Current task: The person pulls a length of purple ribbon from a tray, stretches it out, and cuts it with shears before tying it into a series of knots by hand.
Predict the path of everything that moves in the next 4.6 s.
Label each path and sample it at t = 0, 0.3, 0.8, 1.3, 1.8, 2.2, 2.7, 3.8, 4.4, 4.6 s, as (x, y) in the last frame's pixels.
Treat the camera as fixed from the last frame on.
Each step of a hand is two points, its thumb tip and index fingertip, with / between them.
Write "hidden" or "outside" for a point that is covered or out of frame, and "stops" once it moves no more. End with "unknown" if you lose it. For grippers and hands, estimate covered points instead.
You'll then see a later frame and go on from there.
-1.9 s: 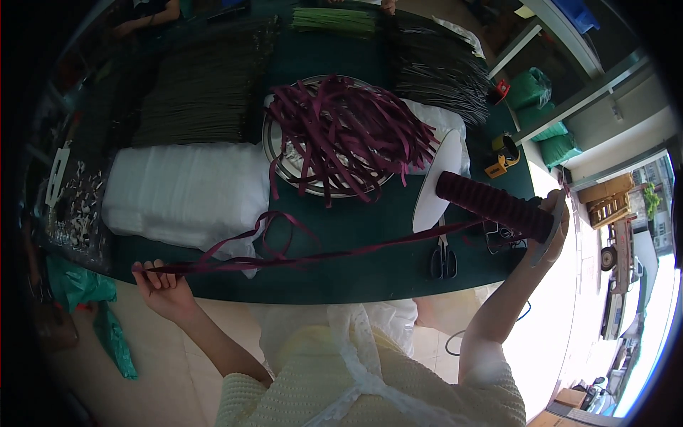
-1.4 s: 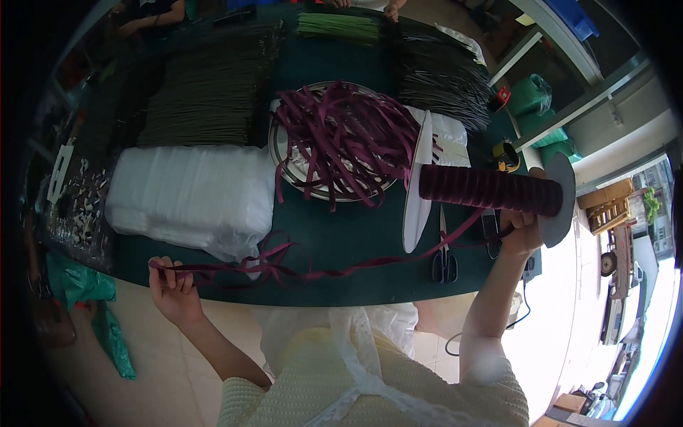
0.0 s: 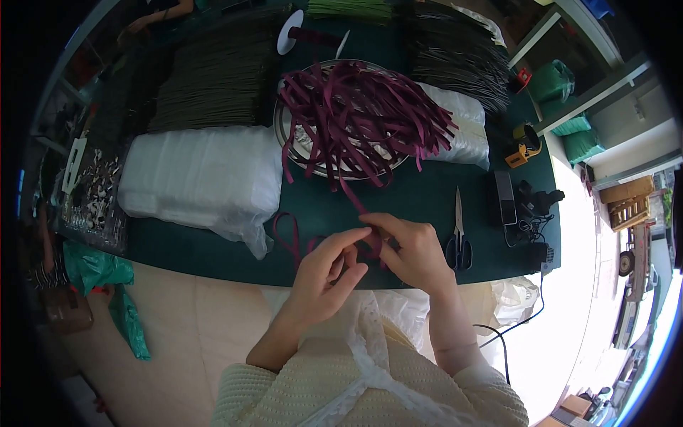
length of purple ribbon: (368, 241) (372, 243) (373, 240) (374, 222) (361, 256) (364, 246) (366, 238) (369, 242) stops
left hand: (361, 268)/(369, 233) (330, 231)/(337, 203) (362, 221)/(378, 213) (360, 225)/(371, 210) (359, 229)/(354, 199) (357, 233)/(353, 201) (358, 235)/(364, 205) unknown
right hand: (373, 235)/(370, 216) (426, 225)/(428, 224) (400, 232)/(394, 227) (380, 227)/(385, 206) (373, 245)/(371, 236) (365, 245)/(363, 240) (378, 245)/(382, 237) (373, 245)/(371, 236) (375, 249)/(374, 239) (376, 250)/(374, 241)

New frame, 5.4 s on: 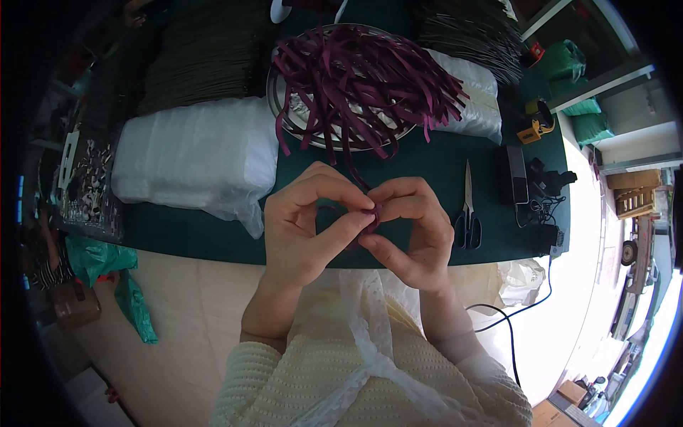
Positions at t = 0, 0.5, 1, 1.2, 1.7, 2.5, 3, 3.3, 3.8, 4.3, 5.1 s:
length of purple ribbon: (371, 217) (367, 198) (295, 180) (286, 180) (287, 189) (273, 216) (280, 221) (274, 230) (270, 221) stops
left hand: (363, 217)/(363, 206) (343, 194)/(338, 174) (170, 148)/(171, 128) (148, 147)/(150, 135) (161, 166)/(162, 155) (142, 191)/(142, 180) (130, 205)/(127, 196) (123, 211)/(119, 203) (143, 178)/(147, 167) (153, 167)/(156, 157) (173, 164)/(174, 158)
right hand: (363, 238)/(378, 216) (361, 231)/(365, 227) (395, 243)/(389, 248) (403, 239)/(394, 248) (408, 226)/(394, 228) (393, 242)/(382, 240) (402, 233)/(391, 229) (393, 241)/(384, 238) (385, 254)/(377, 248) (367, 271)/(365, 266) (357, 277)/(361, 274)

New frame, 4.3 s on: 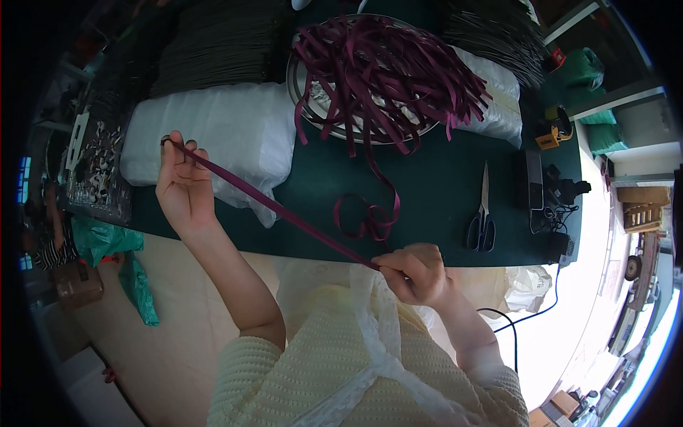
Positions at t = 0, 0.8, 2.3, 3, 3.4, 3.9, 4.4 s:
length of purple ribbon: (280, 210) (282, 210) (327, 191) (367, 206) (367, 208) (392, 223) (376, 209)
left hand: (164, 150)/(168, 139) (185, 148)/(186, 142) (201, 187)/(200, 185) (342, 219)/(338, 174) (402, 226)/(409, 254) (392, 231)/(392, 241) (363, 220)/(358, 223)
right hand: (381, 268)/(380, 263) (371, 273)/(375, 271) (449, 205)/(451, 200) (414, 238)/(418, 233) (421, 248)/(418, 243) (416, 234)/(407, 224) (485, 226)/(490, 214)

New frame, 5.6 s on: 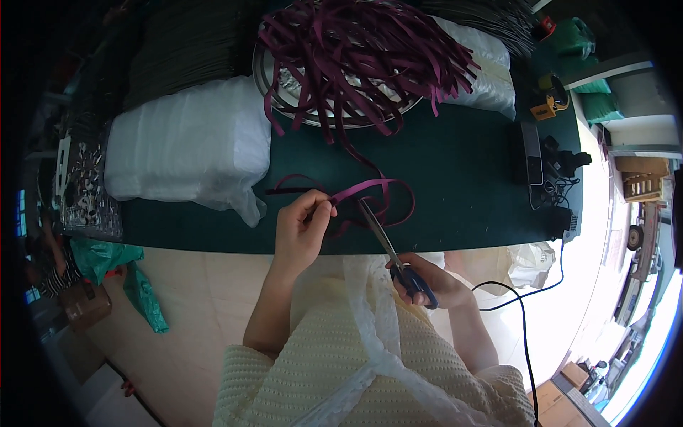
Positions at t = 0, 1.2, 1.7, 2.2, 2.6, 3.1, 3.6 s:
length of purple ribbon: (341, 196) (343, 212) (343, 214) (341, 212) (339, 208) (350, 210) (368, 212)
blue-handled shears: (394, 258) (378, 255) (378, 256) (382, 256) (425, 233) (475, 184) (481, 181)
left hand: (328, 204)/(330, 212) (335, 218)/(337, 225) (337, 219)/(340, 227) (341, 217)/(344, 224) (332, 212)/(338, 216) (345, 218)/(350, 219) (372, 232)/(379, 243)
right hand: (413, 308)/(390, 265) (399, 289)/(370, 259) (396, 286)/(374, 261) (395, 285)/(377, 261) (418, 255)/(418, 232) (476, 200)/(486, 187) (383, 241)/(381, 224)

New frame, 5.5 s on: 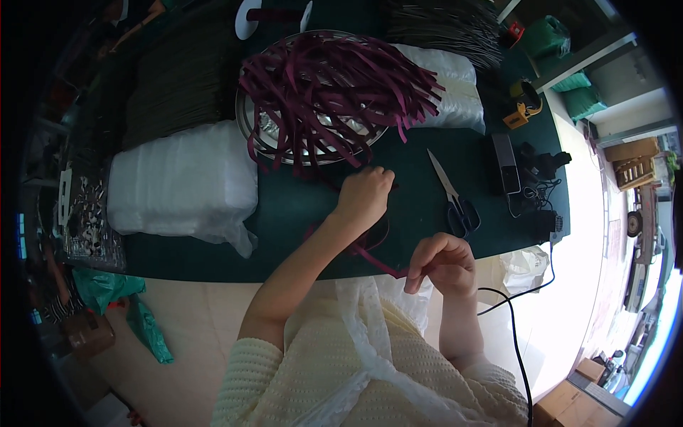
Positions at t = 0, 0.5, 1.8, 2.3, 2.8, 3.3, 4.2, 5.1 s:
length of purple ribbon: (376, 262) (378, 262) (385, 232) (379, 237) (378, 237) (378, 238) (367, 233) (326, 213)
left hand: (382, 192)/(383, 183) (382, 206)/(379, 199) (375, 225)/(379, 214) (372, 229)/(381, 219) (373, 230)/(379, 220) (374, 229)/(379, 222) (356, 227)/(358, 222) (282, 189)/(293, 184)
right hand: (435, 274)/(432, 267) (426, 251)/(423, 246) (388, 231)/(396, 223) (381, 236)/(393, 224) (381, 234)/(392, 222) (382, 232)/(395, 221) (368, 243)/(363, 238) (353, 237)/(341, 229)

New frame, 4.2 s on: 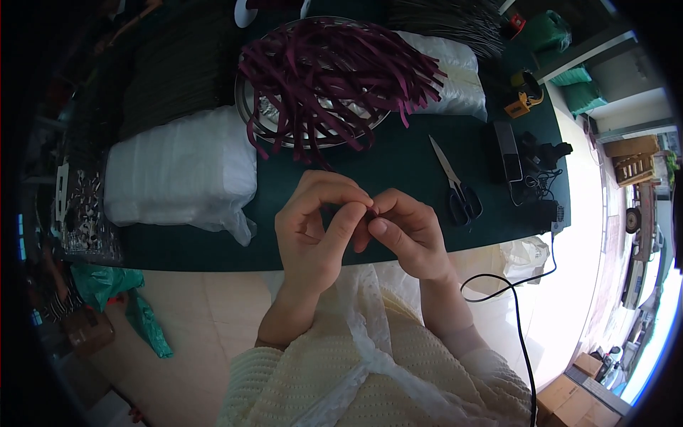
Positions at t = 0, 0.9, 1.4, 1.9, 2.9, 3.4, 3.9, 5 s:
length of purple ribbon: (370, 215) (327, 195) (276, 203) (264, 212) (258, 230) (258, 229) (258, 230) (263, 224)
left hand: (360, 208)/(362, 203) (282, 169)/(294, 165) (186, 181)/(193, 173) (161, 202)/(167, 193) (156, 211)/(161, 202) (154, 214)/(159, 205) (152, 220)/(156, 211) (153, 224)/(157, 214)
right hand: (371, 225)/(366, 220) (355, 221)/(343, 213) (360, 229)/(350, 223) (360, 226)/(351, 225) (347, 251)/(338, 240) (349, 251)/(350, 245) (350, 241)/(353, 238) (358, 228)/(362, 222)

